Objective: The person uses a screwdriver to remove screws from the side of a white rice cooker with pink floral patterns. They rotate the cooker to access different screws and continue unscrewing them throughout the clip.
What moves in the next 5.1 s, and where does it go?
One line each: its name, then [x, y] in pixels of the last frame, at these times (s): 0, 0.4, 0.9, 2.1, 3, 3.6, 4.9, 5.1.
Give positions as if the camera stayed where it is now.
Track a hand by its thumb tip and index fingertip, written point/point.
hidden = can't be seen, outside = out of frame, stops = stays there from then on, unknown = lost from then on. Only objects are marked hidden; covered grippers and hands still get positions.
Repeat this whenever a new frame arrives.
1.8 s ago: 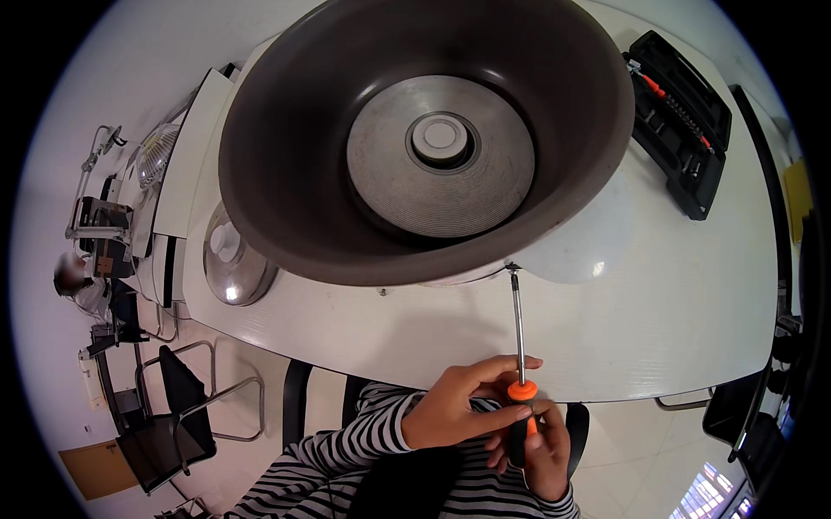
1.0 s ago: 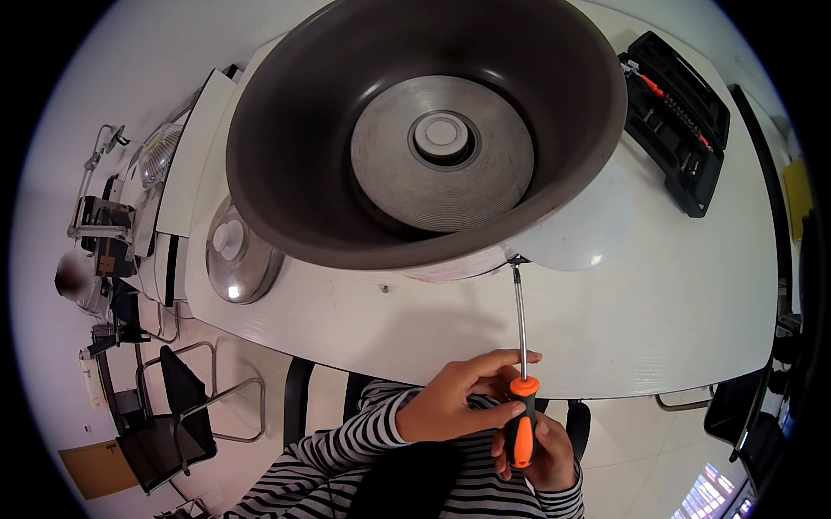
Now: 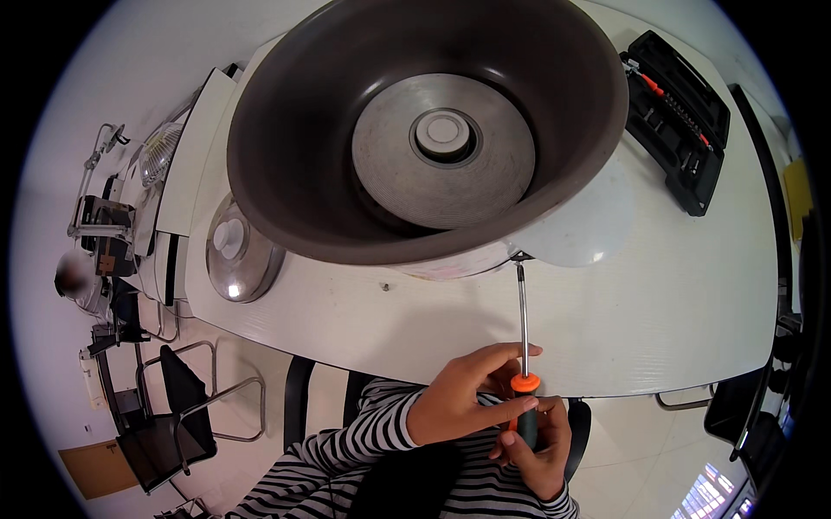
orange and dark green screwdriver: [525, 380] [525, 383] [528, 382] [521, 381] [616, 397] [632, 385] [569, 434] [566, 434]
small silver screw: [519, 259] [519, 259] [519, 259] [519, 259] [519, 259] hidden [497, 376] [495, 376]
left hand: [527, 403]/[537, 352] [522, 407]/[538, 352] [527, 401]/[541, 346] [522, 400]/[533, 348] [549, 366]/[571, 319] [591, 305]/[599, 290] [482, 388]/[500, 360] [481, 388]/[498, 365]
right hand: [501, 434]/[523, 412] [536, 424]/[510, 416] [531, 430]/[519, 411] [513, 427]/[510, 408] [603, 427]/[600, 405] [628, 414]/[623, 393] [567, 457]/[593, 430] [567, 453]/[590, 429]

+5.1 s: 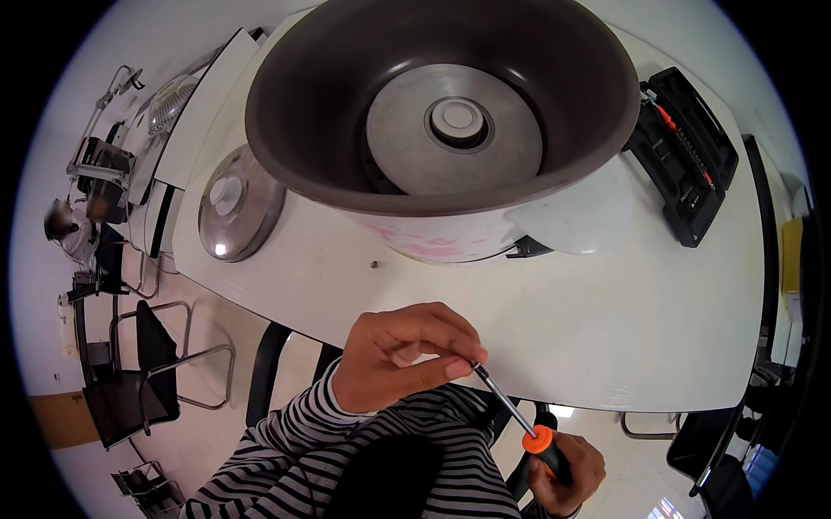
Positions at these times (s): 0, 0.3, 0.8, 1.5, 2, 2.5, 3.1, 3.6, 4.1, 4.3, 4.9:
orange and dark green screwdriver: [535, 436] [529, 433] [579, 385] [562, 366] [568, 364] [569, 366] [566, 366] [559, 359] [566, 368] [567, 364] [564, 347]
small silver screw: [474, 363] [471, 361] [575, 274] [543, 258] [545, 256] [543, 252] [539, 255] hidden hidden hidden hidden
left hand: [459, 373]/[479, 351] [456, 378]/[479, 342] [430, 324]/[492, 295] [509, 375]/[527, 325] [497, 350]/[509, 306] [517, 344]/[508, 266] [521, 347]/[517, 267] [517, 359]/[524, 286] [526, 344]/[532, 275] [534, 348]/[541, 273] [546, 349]/[547, 265]
right hand: [534, 456]/[560, 434] [528, 457]/[546, 432] [570, 413]/[579, 401] [558, 396]/[570, 382] [563, 395]/[578, 381] [565, 396]/[580, 381] [562, 396]/[577, 382] [557, 390]/[572, 375] [563, 399]/[577, 384] [563, 394]/[577, 380] [561, 379]/[576, 365]

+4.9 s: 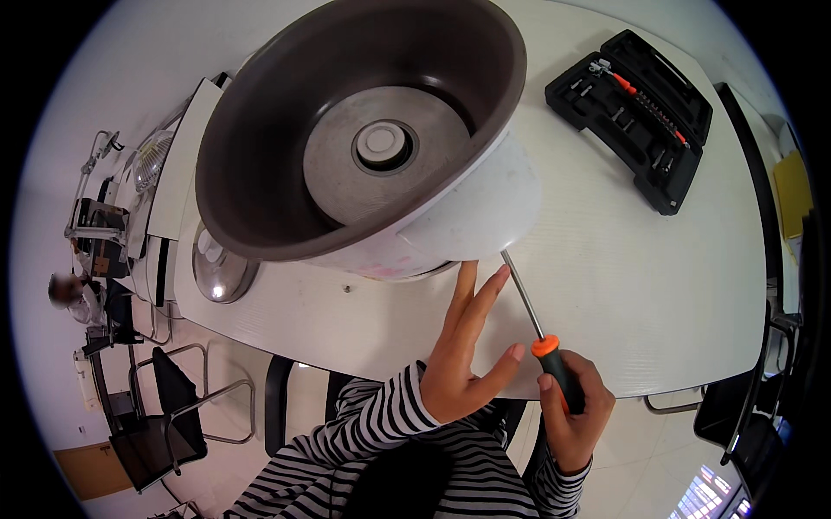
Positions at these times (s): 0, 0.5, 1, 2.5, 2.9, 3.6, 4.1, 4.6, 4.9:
orange and dark green screwdriver: [544, 343] [544, 340] [541, 337] [519, 342] [514, 341] [510, 342] [514, 341] [507, 335] [518, 335]
small silver screw: hidden hidden [487, 224] [463, 252] [456, 249] [454, 247] [461, 248] [453, 245] [467, 247]
left hand: [517, 349]/[503, 267] [512, 344]/[502, 269] [430, 336]/[458, 290] [391, 234]/[424, 231] [406, 228]/[428, 231] stops
right hand: [545, 375]/[559, 358] [546, 371]/[561, 357] [544, 370]/[558, 353] [531, 375]/[548, 356] [525, 373]/[543, 355] [520, 375]/[542, 357] [533, 391]/[563, 361] [533, 410]/[562, 383] [538, 411]/[566, 377]

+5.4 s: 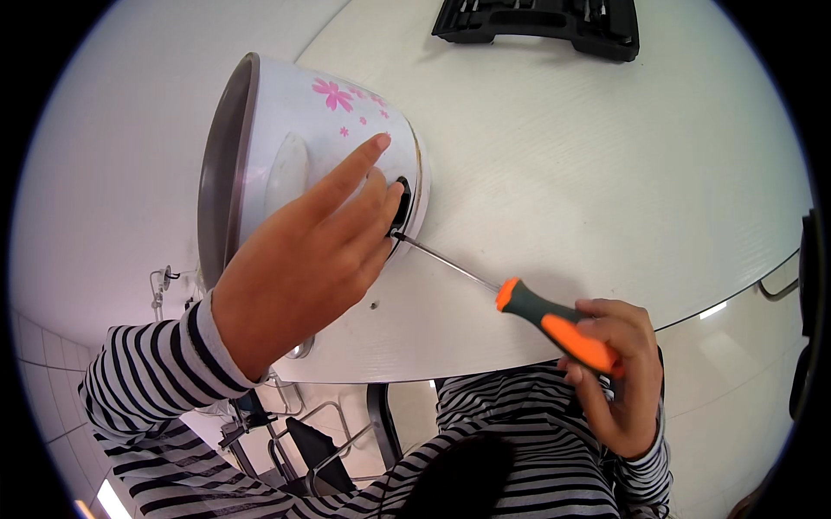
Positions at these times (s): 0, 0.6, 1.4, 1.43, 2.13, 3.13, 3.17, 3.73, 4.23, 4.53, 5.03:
orange and dark green screwdriver: [508, 295] [498, 296] [477, 292] [475, 291] [477, 292] [469, 295] [469, 295] [472, 290] [471, 288] stops
white rice cooker with pink flowers: [312, 173] [304, 178] [297, 179] [295, 179] [294, 181] [291, 186] [291, 186] [291, 186] [300, 181] stops
small silver screw: [395, 234] [386, 236] [371, 231] [370, 232] [370, 235] [366, 242] [366, 242] [366, 238] hidden hidden hidden
left hand: [348, 242]/[367, 233] [346, 244]/[359, 237] [336, 243]/[351, 234] [335, 244]/[349, 235] [335, 246]/[350, 237] [160, 153]/[254, 146] [178, 148]/[273, 152] [153, 179]/[211, 140] [346, 242]/[367, 220] [346, 236]/[364, 218] [347, 238]/[359, 223]
right hand: [569, 360]/[592, 314] [553, 375]/[570, 318] [539, 369]/[573, 311] [538, 369]/[570, 311] [532, 368]/[553, 317] [530, 359]/[534, 332] [530, 360]/[532, 335] [548, 353]/[532, 332] [549, 346]/[533, 329] [557, 338]/[543, 317] [546, 348]/[555, 305]

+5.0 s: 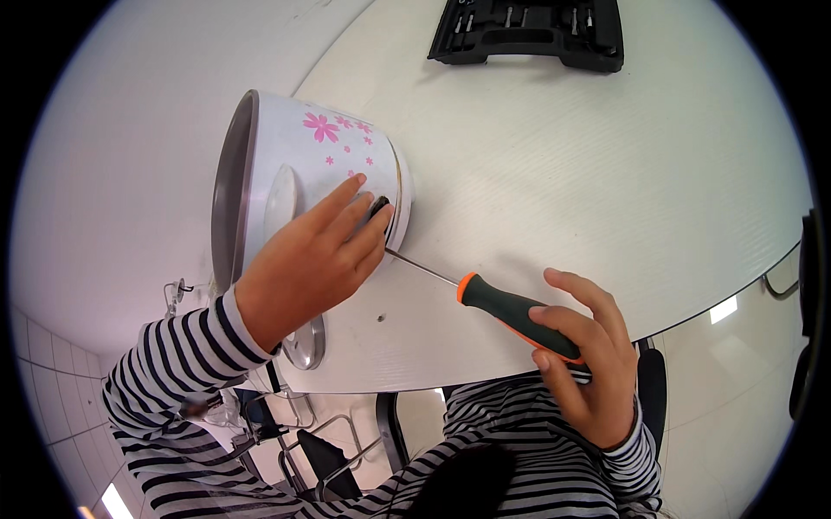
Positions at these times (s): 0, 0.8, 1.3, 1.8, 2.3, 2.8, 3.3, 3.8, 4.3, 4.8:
orange and dark green screwdriver: [469, 288] [453, 298] [453, 295] [452, 290] [461, 294] [460, 291] [459, 312] [453, 318] [444, 317] [453, 318]
white rice cooker with pink flowers: [308, 196] [305, 200] [303, 200] [303, 194] [295, 193] [285, 187] stops
left hand: [353, 250]/[364, 236] [345, 254]/[359, 239] [346, 253]/[360, 240] [185, 186]/[255, 167] [218, 201]/[282, 196] [252, 225]/[307, 211] [267, 193]/[310, 208] [266, 193]/[313, 203] [257, 188]/[314, 198] [261, 186]/[313, 195]
right hand: [541, 349]/[547, 307] [516, 363]/[538, 314] [529, 357]/[532, 326] [515, 353]/[515, 313] [515, 366]/[541, 311] [515, 360]/[546, 313] [506, 346]/[492, 316] [475, 374]/[484, 323] [487, 354]/[470, 328] [473, 367]/[477, 324]

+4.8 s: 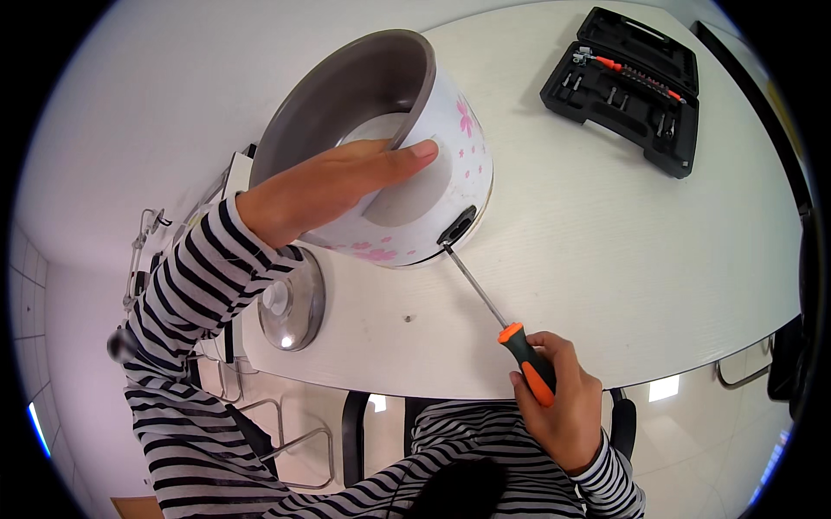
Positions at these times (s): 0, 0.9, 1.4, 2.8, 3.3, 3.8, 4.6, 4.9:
orange and dark green screwdriver: [510, 332] [499, 344] [505, 346] [506, 311] [492, 303] [484, 300] [484, 291] [482, 291]
small silver screw: [445, 245] [453, 247] [454, 247] [442, 228] [442, 216] [433, 213] stops
left hand: [447, 144]/[429, 176] [400, 363]/[394, 315] [510, 382]/[526, 338] [514, 346]/[537, 323] [498, 338]/[511, 310] [500, 329]/[505, 304] [475, 323]/[501, 303] [482, 327]/[503, 312]
right hand: [516, 379]/[534, 342] [533, 361]/[487, 362] [538, 355]/[492, 365] [545, 373]/[532, 381] [498, 400]/[524, 385] [497, 387]/[531, 346] [521, 367]/[511, 351] [521, 370]/[515, 347]

